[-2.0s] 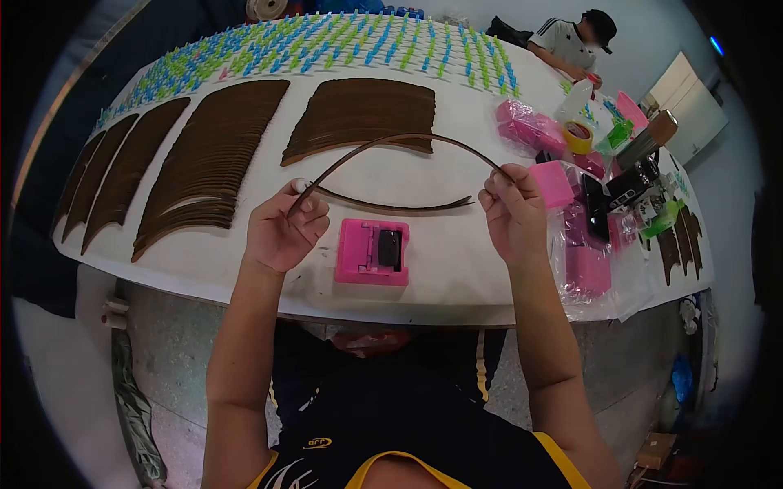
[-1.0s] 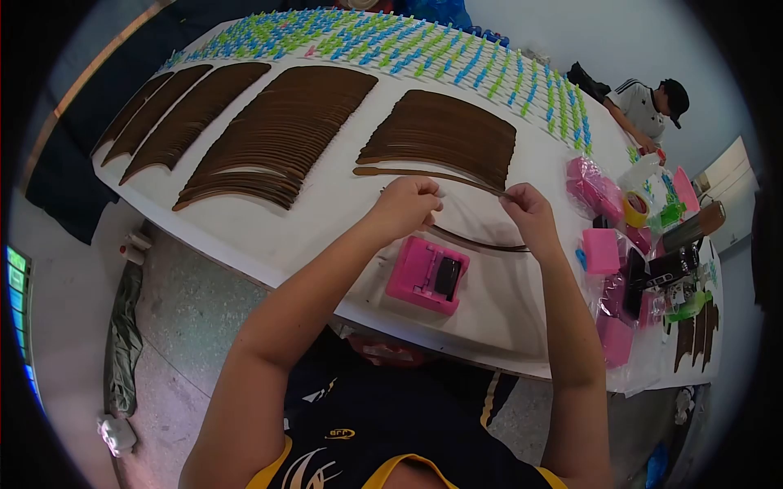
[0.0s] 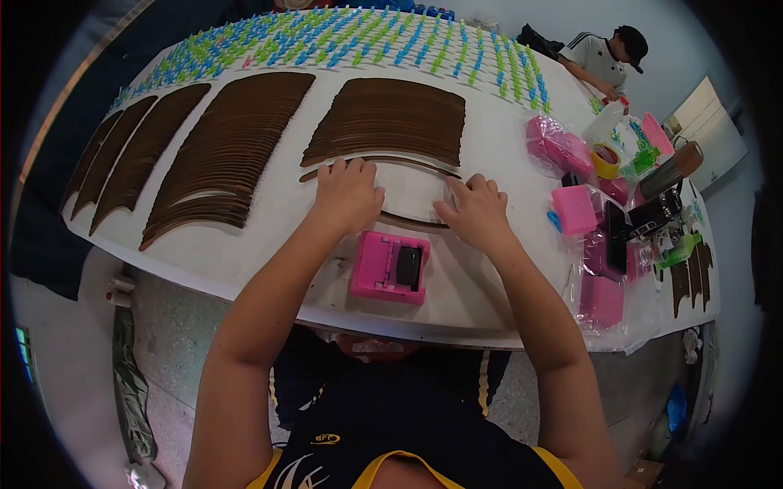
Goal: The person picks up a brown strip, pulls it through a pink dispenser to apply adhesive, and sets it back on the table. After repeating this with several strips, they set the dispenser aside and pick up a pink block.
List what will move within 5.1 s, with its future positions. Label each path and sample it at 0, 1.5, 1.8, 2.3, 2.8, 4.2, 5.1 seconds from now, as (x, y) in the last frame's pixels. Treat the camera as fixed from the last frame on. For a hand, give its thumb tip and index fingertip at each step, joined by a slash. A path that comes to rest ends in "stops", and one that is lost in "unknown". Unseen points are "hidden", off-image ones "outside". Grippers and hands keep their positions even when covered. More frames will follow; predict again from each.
curved brown strip: (406, 220) (406, 220) (406, 220) (413, 226) (311, 206) (390, 259) (408, 265)
left hand: (377, 192)/(367, 174) (366, 189)/(347, 178) (365, 188)/(345, 176) (405, 213)/(399, 205) (377, 243)/(382, 241) (357, 254)/(368, 255) (380, 265)/(392, 263)
right hand: (441, 207)/(451, 182) (466, 237)/(469, 219) (471, 234)/(473, 226) (470, 222)/(473, 217) (445, 252)/(446, 246) (423, 263)/(414, 255) (445, 270)/(435, 266)

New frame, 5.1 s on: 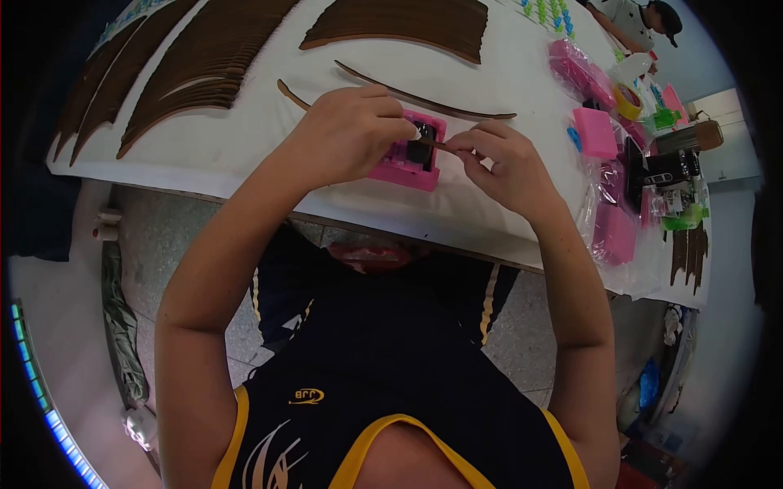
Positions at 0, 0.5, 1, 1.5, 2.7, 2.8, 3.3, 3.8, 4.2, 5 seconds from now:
curved brown strip: (422, 141) (482, 158) (488, 158) (522, 153) (485, 88) (478, 76) (453, 33) (407, 34) (392, 45) (395, 54)
left hand: (389, 139)/(404, 136) (393, 136)/(410, 134) (396, 134)/(409, 134) (418, 135)/(435, 132) (339, 85)/(354, 72) (331, 84)/(343, 72) (299, 72)/(304, 65) (335, 53)/(338, 46) (390, 60)/(395, 56) (393, 80)/(383, 70)
right hand: (464, 153)/(453, 146) (566, 199)/(559, 189) (575, 200)/(569, 189) (613, 192)/(609, 179) (597, 190)/(596, 187) (601, 181)/(597, 176) (565, 117)/(573, 102) (517, 72)/(518, 65) (489, 65)/(487, 61) (483, 103)/(487, 86)

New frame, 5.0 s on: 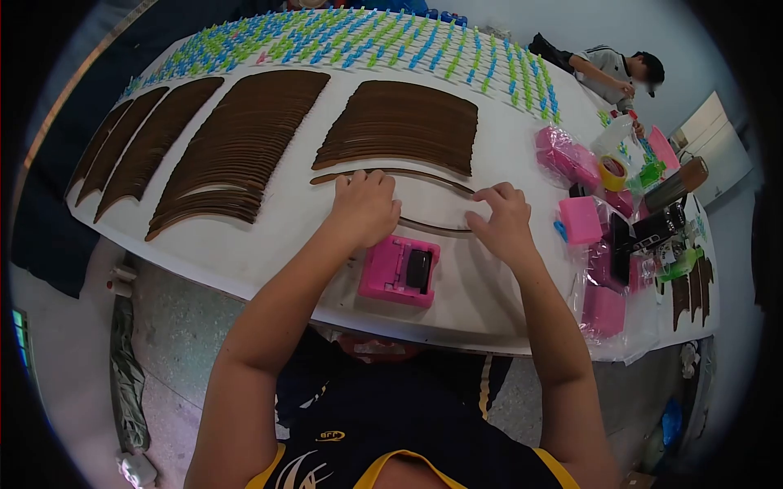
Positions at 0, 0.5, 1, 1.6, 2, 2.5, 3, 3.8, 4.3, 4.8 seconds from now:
curved brown strip: (418, 225) (418, 225) (418, 225) (418, 225) (418, 225) (416, 233) (410, 230) (421, 219) (430, 240) (347, 167)
left hand: (394, 204)/(385, 192) (394, 200)/(384, 183) (395, 196)/(385, 180) (384, 195)/(371, 183) (384, 193)/(369, 181) (351, 210)/(346, 210) (330, 247)/(326, 240) (338, 242)/(332, 240) (415, 245)/(412, 241) (395, 241)/(397, 243)
right hand: (473, 217)/(477, 199) (459, 214)/(466, 188) (459, 209)/(466, 185) (485, 249)/(485, 244) (483, 253)/(485, 246) (483, 254)/(485, 246) (489, 255)/(484, 245) (491, 245)/(492, 240) (471, 253)/(477, 246) (425, 262)/(422, 252)

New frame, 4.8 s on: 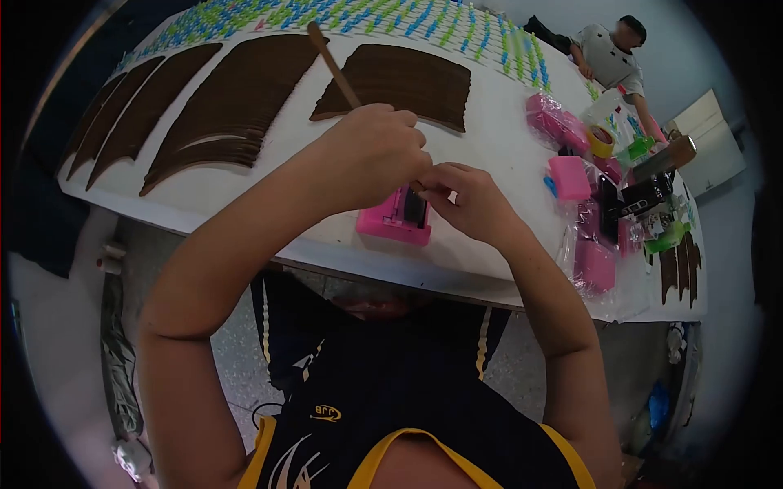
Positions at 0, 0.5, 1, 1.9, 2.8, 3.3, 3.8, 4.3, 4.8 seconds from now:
curved brown strip: (352, 100) (369, 99) (324, 158) (330, 171) (476, 217) (481, 217) (490, 215) (538, 169) (471, 166)
left hand: (396, 168)/(398, 170) (395, 171)/(393, 175) (379, 194)/(390, 193) (392, 200)/(403, 199) (396, 201)/(412, 200) (398, 203)/(411, 202) (401, 199)/(415, 198) (442, 200)/(456, 187) (397, 156)/(400, 147)
right hand: (423, 195)/(421, 184) (413, 197)/(412, 189) (435, 204)/(428, 197) (448, 207)/(436, 202) (550, 244)/(546, 237) (550, 240)/(546, 234) (557, 238)/(554, 231) (626, 161)/(622, 151) (565, 205)/(567, 196)

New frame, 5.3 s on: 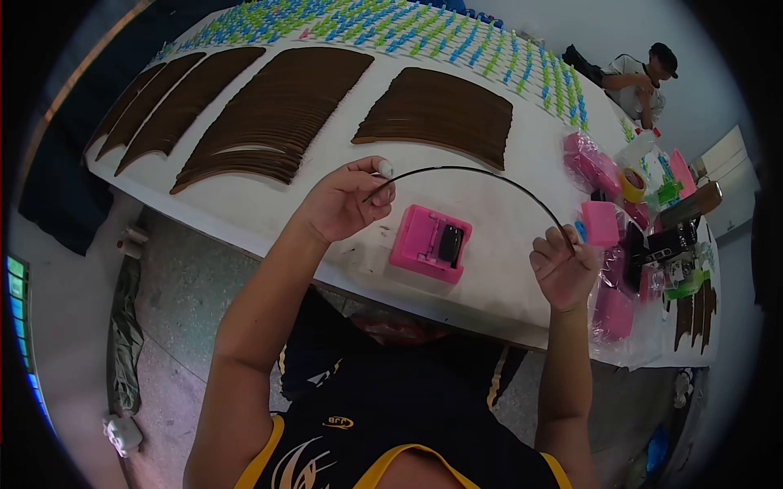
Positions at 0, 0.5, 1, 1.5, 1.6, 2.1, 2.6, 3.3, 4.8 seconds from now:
curved brown strip: (487, 172) (472, 159) (436, 151) (426, 152) (426, 152) (431, 152) (430, 147) stops
pink block-shaped lid: (599, 224) (599, 224) (599, 224) (599, 224) (599, 224) (599, 224) (599, 224) (599, 224) (443, 235)
left hand: (375, 181)/(382, 173) (364, 168)/(369, 166) (385, 159)/(391, 154) (398, 180)/(401, 173) (401, 180)/(403, 171) (410, 178)/(413, 162) (410, 179)/(410, 163) (391, 182)/(378, 160) (388, 181)/(385, 177)
right hand: (576, 253)/(574, 241) (561, 215)/(565, 206) (514, 185)/(514, 180) (491, 186)/(497, 176) (495, 187)/(502, 177) (481, 204)/(493, 183) (483, 200)/(499, 181) (486, 203)/(498, 187) (440, 268)/(450, 201)

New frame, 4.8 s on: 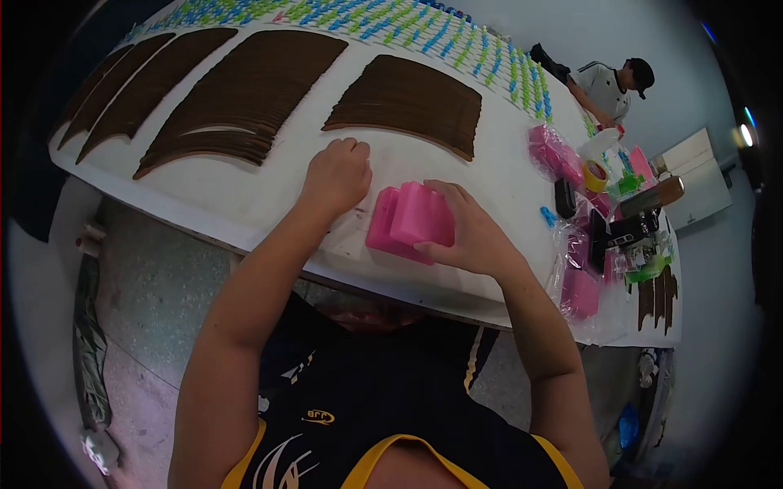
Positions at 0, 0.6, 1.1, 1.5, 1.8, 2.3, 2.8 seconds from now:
pink block-shaped lid: (422, 216) (397, 220) (397, 217) (393, 218) (392, 217) stops
left hand: (363, 164)/(360, 160) (362, 164)/(360, 162) (388, 176)/(387, 172) (394, 196)/(394, 176) stops
right hand: (420, 248)/(429, 183) (401, 250)/(410, 179) (398, 246)/(408, 181) (398, 247)/(413, 186) (396, 248)/(411, 190) (400, 248)/(413, 196) (391, 250)/(409, 188)

